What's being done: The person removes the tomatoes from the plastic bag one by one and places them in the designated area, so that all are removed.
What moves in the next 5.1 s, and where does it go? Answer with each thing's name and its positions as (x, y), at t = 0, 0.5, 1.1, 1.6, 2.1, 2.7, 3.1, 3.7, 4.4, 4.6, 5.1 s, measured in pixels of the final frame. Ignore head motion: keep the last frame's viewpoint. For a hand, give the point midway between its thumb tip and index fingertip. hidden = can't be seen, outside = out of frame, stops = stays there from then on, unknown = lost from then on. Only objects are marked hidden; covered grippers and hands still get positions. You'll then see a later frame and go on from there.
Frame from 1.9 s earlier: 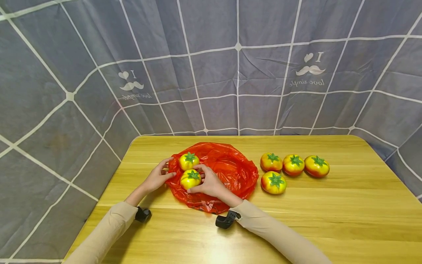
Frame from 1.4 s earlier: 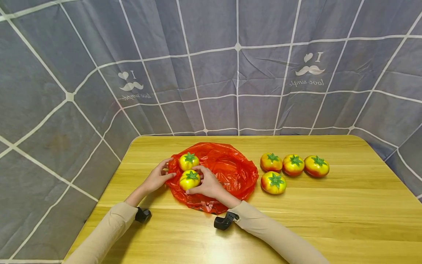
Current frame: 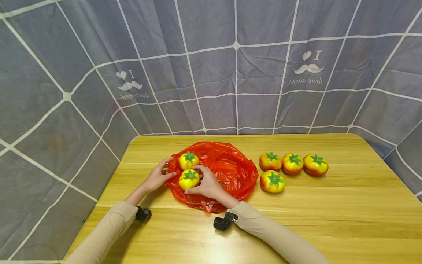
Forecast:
yellow-red tomato with green top: (189, 179) (190, 178) (195, 177) (199, 175) (206, 173) (217, 170) (225, 169) (244, 169) (257, 174) (262, 172) (278, 171)
right hand: (186, 180) (186, 178) (191, 177) (196, 175) (202, 174) (213, 170) (221, 170) (240, 170) (254, 175) (260, 173) (276, 174)

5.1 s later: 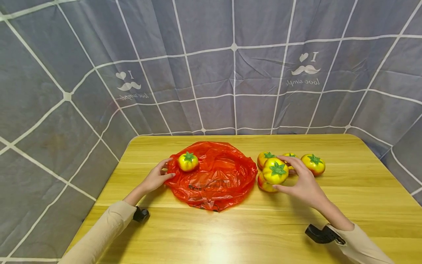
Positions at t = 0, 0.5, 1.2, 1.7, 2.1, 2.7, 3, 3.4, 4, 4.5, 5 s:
yellow-red tomato with green top: (275, 171) (289, 167) (302, 175) (300, 182) (300, 185) (299, 185) stops
right hand: (273, 173) (287, 169) (300, 176) (297, 183) (297, 186) (298, 185) (300, 186) (299, 185) (298, 184) (298, 183) (299, 180)

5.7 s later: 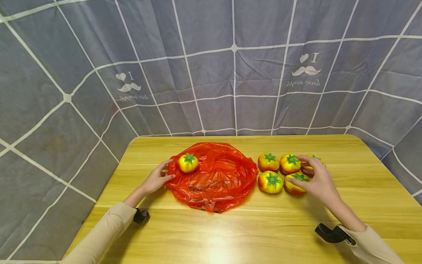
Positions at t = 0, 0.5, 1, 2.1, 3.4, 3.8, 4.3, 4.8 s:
right hand: (290, 169) (267, 168) (248, 164) (210, 159) (189, 157) (186, 160) stops

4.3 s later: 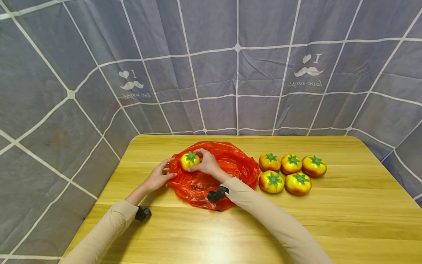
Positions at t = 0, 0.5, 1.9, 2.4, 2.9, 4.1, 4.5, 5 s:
yellow-red tomato with green top: (190, 161) (190, 162) (192, 157) (198, 155) (206, 155) (238, 158) (255, 159) (282, 156)
right hand: (188, 161) (188, 161) (190, 157) (196, 155) (204, 155) (237, 159) (254, 160) (282, 157)

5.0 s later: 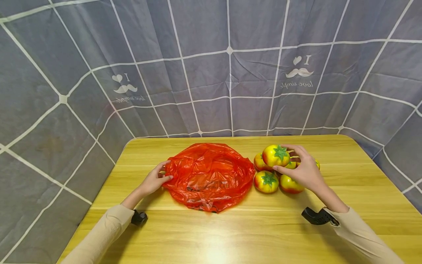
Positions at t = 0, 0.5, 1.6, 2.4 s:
yellow-red tomato with green top: (276, 156) (291, 160) (321, 175) (320, 185)
right hand: (276, 157) (292, 161) (322, 175) (321, 185)

